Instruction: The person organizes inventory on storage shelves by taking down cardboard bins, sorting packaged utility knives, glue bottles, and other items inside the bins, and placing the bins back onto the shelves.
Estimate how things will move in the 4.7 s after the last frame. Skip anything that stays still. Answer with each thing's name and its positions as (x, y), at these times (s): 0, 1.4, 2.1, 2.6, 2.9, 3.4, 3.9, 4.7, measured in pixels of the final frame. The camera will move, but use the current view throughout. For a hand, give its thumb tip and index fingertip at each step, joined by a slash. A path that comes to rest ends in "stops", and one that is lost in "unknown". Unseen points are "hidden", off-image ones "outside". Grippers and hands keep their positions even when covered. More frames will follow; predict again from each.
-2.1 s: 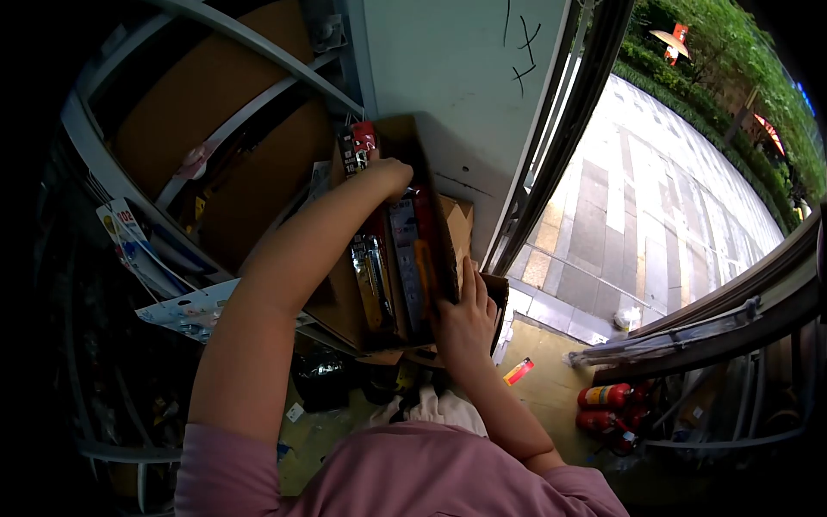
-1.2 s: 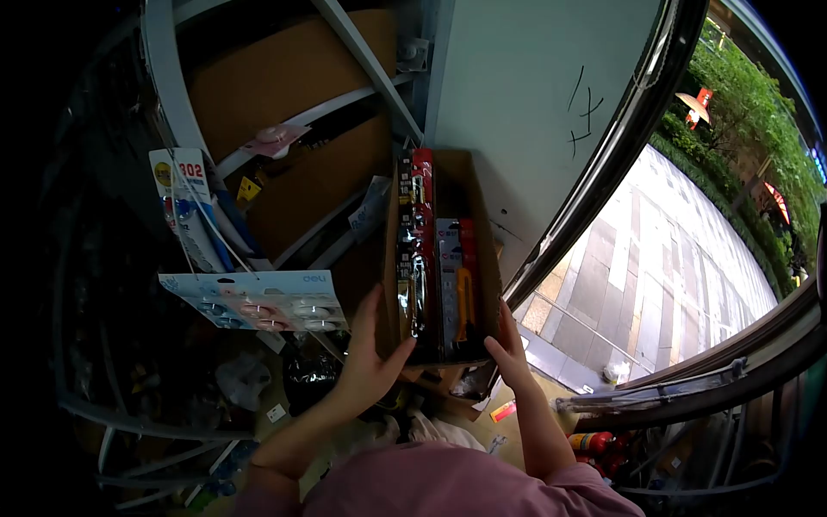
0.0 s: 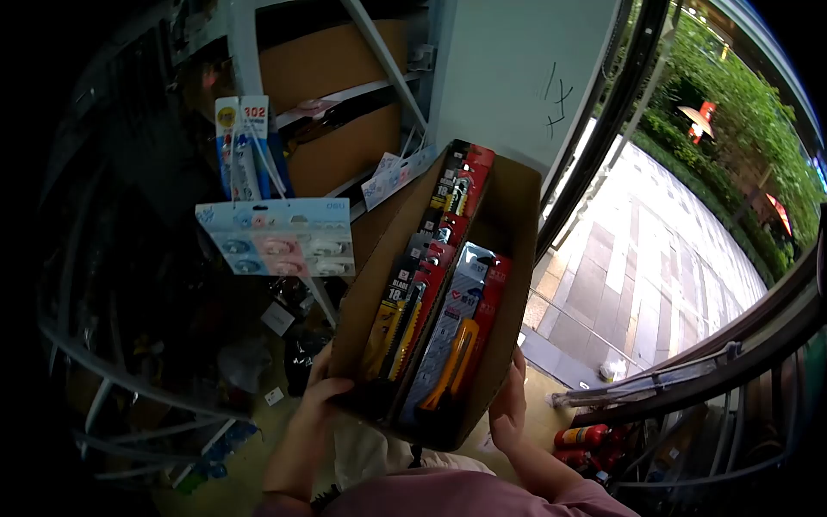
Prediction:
divided cardboard bin of utility knives: (437, 297) (120, 342) (150, 236) (180, 215) (170, 199) (174, 194) (185, 194) (194, 173)
left hand: (345, 389)/(360, 332) (128, 414)/(125, 393) (117, 288)/(130, 274) (132, 249)/(148, 235) (132, 234)/(151, 223) (135, 230)/(154, 220) (144, 225)/(163, 216) (171, 185)/(184, 176)
right hand: (500, 416)/(510, 348) (147, 386)/(145, 348) (152, 254)/(161, 221) unknown

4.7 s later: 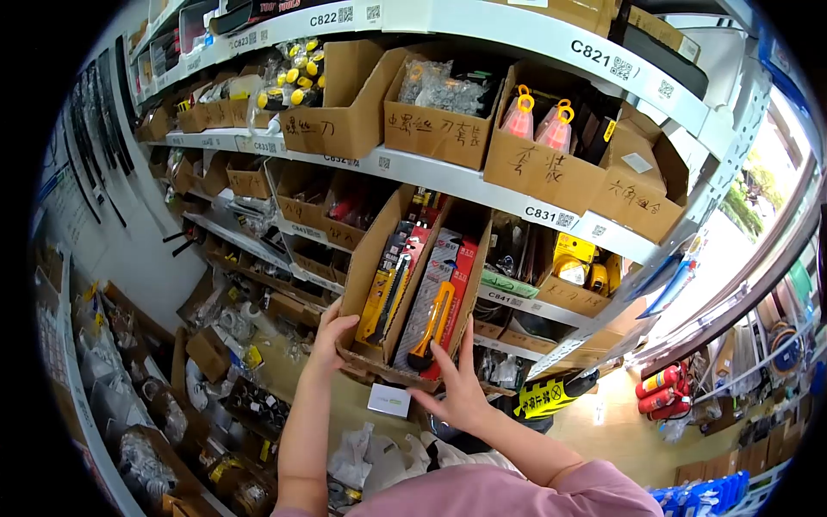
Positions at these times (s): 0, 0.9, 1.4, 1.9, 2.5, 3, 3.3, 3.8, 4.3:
divided cardboard bin of utility knives: (417, 284) (433, 237) (442, 227) stops
cardboard bin of gray mailer bags: hidden (401, 294) (401, 294) (401, 294) (412, 294) (393, 314) (395, 317) stops
gray mailer bag with labels: hidden hidden hidden (413, 295) (416, 293) (401, 304) (405, 307) stops
left hand: (354, 318)/(361, 291) (422, 302)/(415, 264) (380, 371)/(379, 357) (359, 390)/(361, 383) (357, 381)/(359, 376) (363, 349)/(359, 330) (369, 337)/(367, 327) (372, 338)/(370, 331) (366, 340)/(368, 334)
right hand: (412, 393)/(430, 340) (451, 267)/(457, 252) (455, 260)/(461, 245) (424, 382)/(414, 368) (432, 311)/(430, 314) (409, 376)/(421, 373) (418, 369)/(439, 367) (436, 338)/(443, 328) (430, 339)/(438, 333)

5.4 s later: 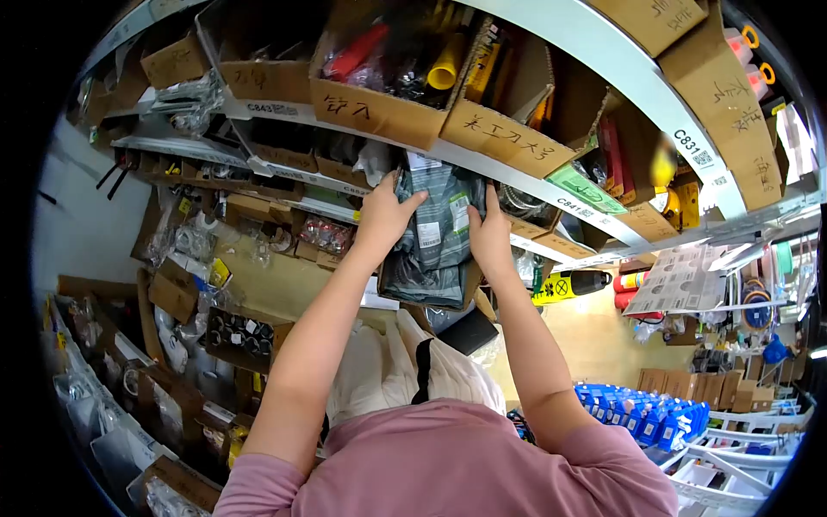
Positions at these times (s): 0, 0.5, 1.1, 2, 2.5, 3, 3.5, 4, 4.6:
cardboard bin of gray mailer bags: (433, 239) (427, 237) (436, 221) (440, 188) stops
gray mailer bag with labels: (441, 217) (439, 215) (442, 198) (443, 175) stops
cardboard bin of white plastic packages: (351, 160) (351, 160) (351, 160) (361, 164) (349, 214) (356, 209) (352, 217) (338, 196) (366, 166)
white bubble-wrap package: (373, 160) (373, 160) (373, 160) (380, 159) (353, 216) (334, 206) (314, 214) (305, 200) (370, 159)
left hand: (427, 194)/(400, 176) (418, 200)/(395, 176) (398, 216)/(373, 200) (348, 162)/(315, 177) (323, 269)/(302, 255) (329, 280)/(307, 263) (319, 273)/(303, 261) (324, 249)/(304, 241) (347, 157)/(326, 175)
right hand: (471, 207)/(490, 182) (468, 212)/(488, 189) (480, 208)/(507, 193) (462, 221)/(462, 225) (417, 255)/(428, 239) (349, 269)/(338, 260) (344, 233)/(318, 218) (348, 282)/(312, 266) (398, 276)/(379, 260)

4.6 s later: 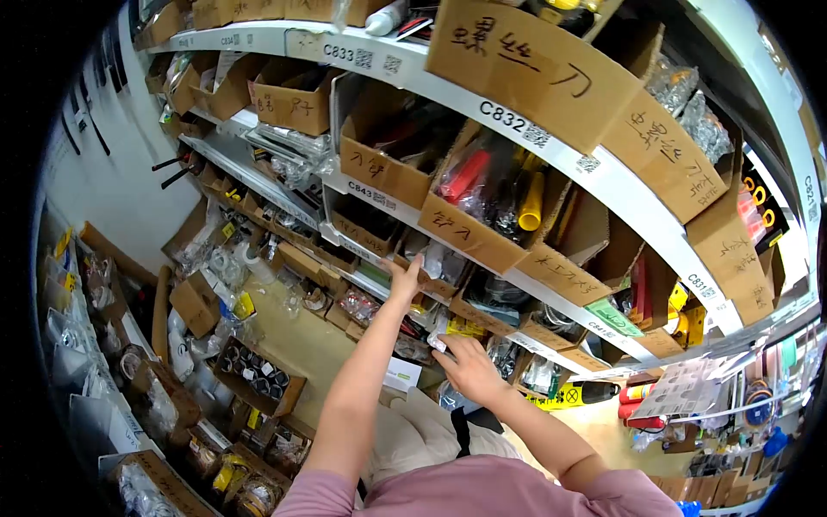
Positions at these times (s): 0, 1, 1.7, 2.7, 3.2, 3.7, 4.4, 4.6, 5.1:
cardboard bin of glue bottles: (364, 225) (361, 225) (349, 254) (342, 284) stops
white glue bottle with teal cap: hidden hidden (324, 209) (291, 252) (284, 250) (267, 234) (300, 269) (305, 272) (255, 283)
white glue bottle with teal cap: hidden hidden (367, 254) (342, 303) stops
white glue bottle with teal cap: hidden hidden (321, 206) (288, 248) (284, 248) (273, 245) stops
left hand: (420, 254)/(392, 261) (355, 241)/(361, 231) (317, 305)/(328, 297) (286, 310)/(300, 271) (291, 325)/(303, 281) (289, 323)/(304, 285) (287, 315)/(300, 279) stops
right hand: (450, 368)/(439, 352) (386, 318)/(388, 311) (359, 301)/(387, 292) (334, 351)/(368, 324) (337, 331)/(368, 310) (316, 316)/(313, 297) (323, 317)/(324, 308) (326, 317)/(329, 308) (300, 307)/(318, 314)

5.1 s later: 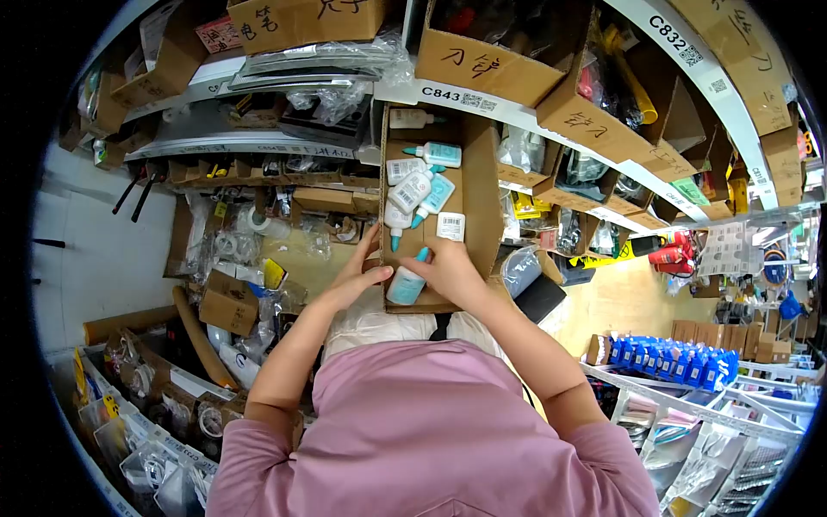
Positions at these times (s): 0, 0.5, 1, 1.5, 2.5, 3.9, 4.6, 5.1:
white glue bottle with teal cap: (451, 229) (449, 227) (415, 257) (433, 279) (428, 271) stops
white glue bottle with teal cap: (411, 191) (411, 191) (411, 191) (411, 191) (417, 182) (436, 256) (457, 259) (453, 275)
white glue bottle with teal cap: (397, 217) (397, 217) (397, 217) (397, 217) (397, 217) (397, 217) (397, 217) (403, 197)
left hand: (392, 271)/(375, 222) (392, 273)/(376, 224) (392, 270)/(377, 223) (394, 261)/(380, 215) (368, 244)/(378, 235) (372, 232)/(383, 225) stops
right hand: (404, 261)/(423, 257) (436, 267)/(433, 257) (441, 250)/(437, 242) (429, 246)/(433, 234) (413, 213)/(400, 190) (437, 262)/(450, 221) (457, 269)/(455, 260) (408, 205)/(415, 178)

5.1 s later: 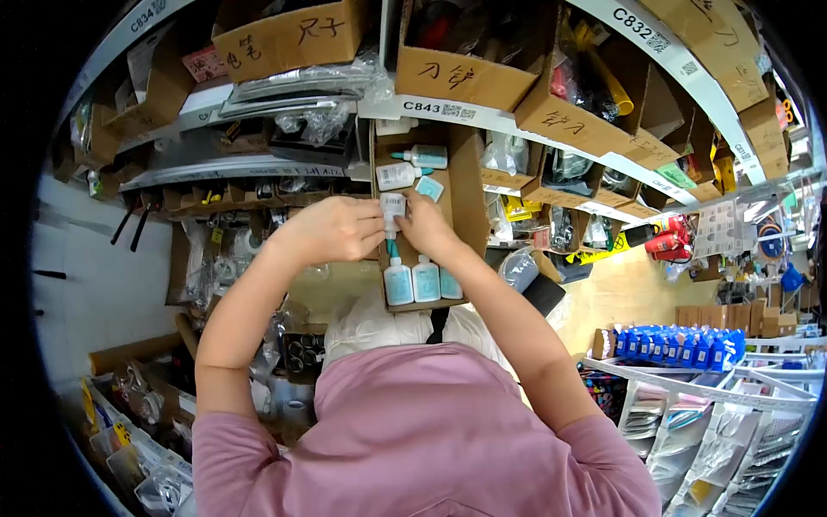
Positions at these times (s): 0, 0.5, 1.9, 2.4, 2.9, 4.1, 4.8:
white glue bottle with teal cap: (428, 190) (428, 190) (439, 192) (411, 212) stops
white glue bottle with teal cap: (397, 176) (397, 176) (397, 176) (397, 176) (391, 160) (441, 208) (433, 213)
right hand: (400, 217)/(404, 190) (397, 215)/(383, 204) (422, 210)/(423, 193) (405, 216)/(420, 204) (388, 175)/(383, 161) (438, 224)/(439, 207) (413, 160)/(416, 153)

